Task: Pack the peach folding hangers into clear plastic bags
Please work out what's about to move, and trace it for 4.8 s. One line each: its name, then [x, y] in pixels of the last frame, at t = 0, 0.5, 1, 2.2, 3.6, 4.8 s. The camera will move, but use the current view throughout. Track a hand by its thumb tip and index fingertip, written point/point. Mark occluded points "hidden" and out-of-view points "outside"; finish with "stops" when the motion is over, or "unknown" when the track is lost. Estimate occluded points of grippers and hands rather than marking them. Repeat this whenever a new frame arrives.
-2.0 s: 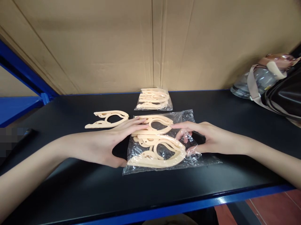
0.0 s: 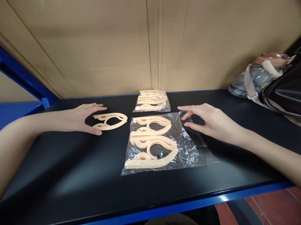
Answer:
peach folding hanger: [107, 121] [109, 113] [156, 134] [208, 116] [158, 135] [152, 131]
left hand: [106, 126]/[106, 108] [105, 116]/[102, 104] [151, 149]/[146, 120] [151, 147]/[153, 119] [153, 155]/[158, 124] [150, 148]/[164, 132]
right hand: [187, 124]/[178, 110] [186, 124]/[178, 110] [180, 159]/[173, 125] [211, 123]/[200, 98] [183, 143]/[170, 118] [184, 125]/[173, 116]

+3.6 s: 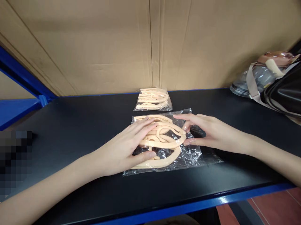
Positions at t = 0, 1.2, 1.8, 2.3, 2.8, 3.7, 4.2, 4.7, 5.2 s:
peach folding hanger: [161, 134] [154, 130] [153, 131] [153, 131] hidden hidden hidden hidden hidden
clear plastic bag of peach hangers: [167, 142] [166, 142] [164, 142] [161, 142] [159, 140] [157, 140] [156, 95] [154, 97] [155, 98]
left hand: [155, 154]/[160, 123] [152, 147]/[167, 131] [180, 193]/[186, 155] [183, 191]/[192, 158] [177, 174]/[184, 161] [177, 172]/[180, 155] [170, 118]/[179, 111] [163, 108]/[167, 97] [167, 116]/[168, 96]
right hand: [186, 143]/[173, 117] [187, 124]/[175, 115] [191, 121]/[186, 117] [173, 112]/[174, 113] [162, 116]/[162, 113] [160, 118]/[165, 121] [158, 69]/[163, 73] [159, 78]/[159, 78] [159, 86]/[158, 89]

